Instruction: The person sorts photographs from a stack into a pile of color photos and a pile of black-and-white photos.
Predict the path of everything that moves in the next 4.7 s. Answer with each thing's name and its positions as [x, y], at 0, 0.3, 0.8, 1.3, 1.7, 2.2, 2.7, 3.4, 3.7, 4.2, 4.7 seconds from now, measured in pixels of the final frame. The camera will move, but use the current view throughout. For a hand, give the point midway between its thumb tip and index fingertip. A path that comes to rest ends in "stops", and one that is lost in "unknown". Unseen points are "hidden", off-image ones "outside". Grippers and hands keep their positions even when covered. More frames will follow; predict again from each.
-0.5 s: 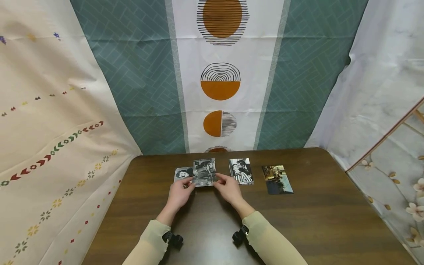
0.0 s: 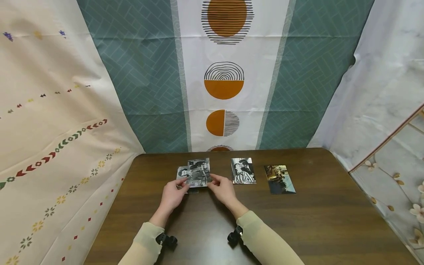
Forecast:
gray black-and-white scene photo: [199, 173] [194, 175] [188, 177] stops
left hand: [186, 182] [181, 185] [174, 189] [174, 189] [174, 190] [174, 190] [174, 190] [174, 189] [175, 186] [181, 184] [194, 182]
right hand: [206, 179] [202, 182] [195, 184] [195, 185] [195, 185] [195, 186] [196, 186] [197, 185] [200, 184] [208, 182] [220, 180]

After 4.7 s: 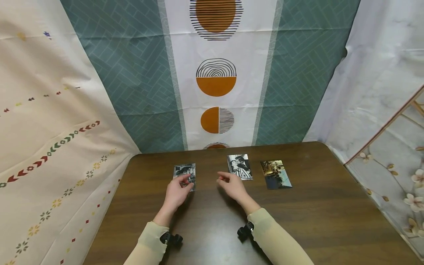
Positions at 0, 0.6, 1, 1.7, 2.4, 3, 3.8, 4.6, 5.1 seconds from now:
black-and-white photo of couple with striped clothing: [240, 167] [240, 167] [240, 167] [239, 167] [239, 167] [239, 167] [238, 165] [237, 164] [229, 165]
left hand: [190, 180] [204, 179] [217, 179] [228, 177] [229, 177] [229, 177] [229, 175] [226, 172] [217, 173]
right hand: [216, 177] [229, 176] [240, 174] [247, 170] [247, 170] [247, 169] [247, 168] [246, 168] [237, 169]

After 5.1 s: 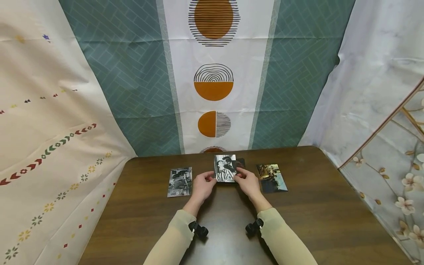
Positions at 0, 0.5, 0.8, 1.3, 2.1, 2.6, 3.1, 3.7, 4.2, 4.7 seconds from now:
black-and-white photo of couple with striped clothing: [226, 169] [217, 171] [210, 171] [200, 174] [187, 179] [180, 181] stops
left hand: [213, 176] [203, 178] [196, 180] [186, 183] [173, 188] [166, 191] stops
right hand: [234, 173] [224, 175] [218, 177] [207, 179] [194, 183] [187, 186] stops

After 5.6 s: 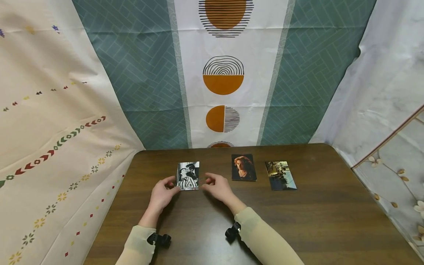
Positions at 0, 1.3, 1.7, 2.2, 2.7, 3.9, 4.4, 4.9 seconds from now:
left hand: [175, 183] [222, 177] [230, 176] [232, 173] stops

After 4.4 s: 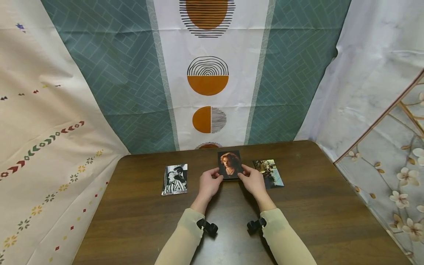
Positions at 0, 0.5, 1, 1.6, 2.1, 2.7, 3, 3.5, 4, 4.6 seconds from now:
color portrait photo of red-haired woman: [230, 165] [232, 166] [245, 167] [262, 171] [267, 171] [268, 173] stops
left hand: [219, 172] [222, 174] [237, 177] [254, 180] [260, 181] stops
right hand: [238, 170] [241, 172] [255, 174] [270, 179] [276, 179] [277, 181] stops

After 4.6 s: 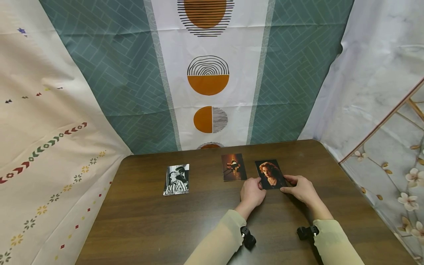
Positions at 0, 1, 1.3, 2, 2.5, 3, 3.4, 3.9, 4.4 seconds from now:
left hand: [261, 185] [249, 180] [235, 177] [222, 176] stops
right hand: [281, 183] [267, 176] [256, 174] [242, 174] [242, 174] [241, 174] [241, 174] stops

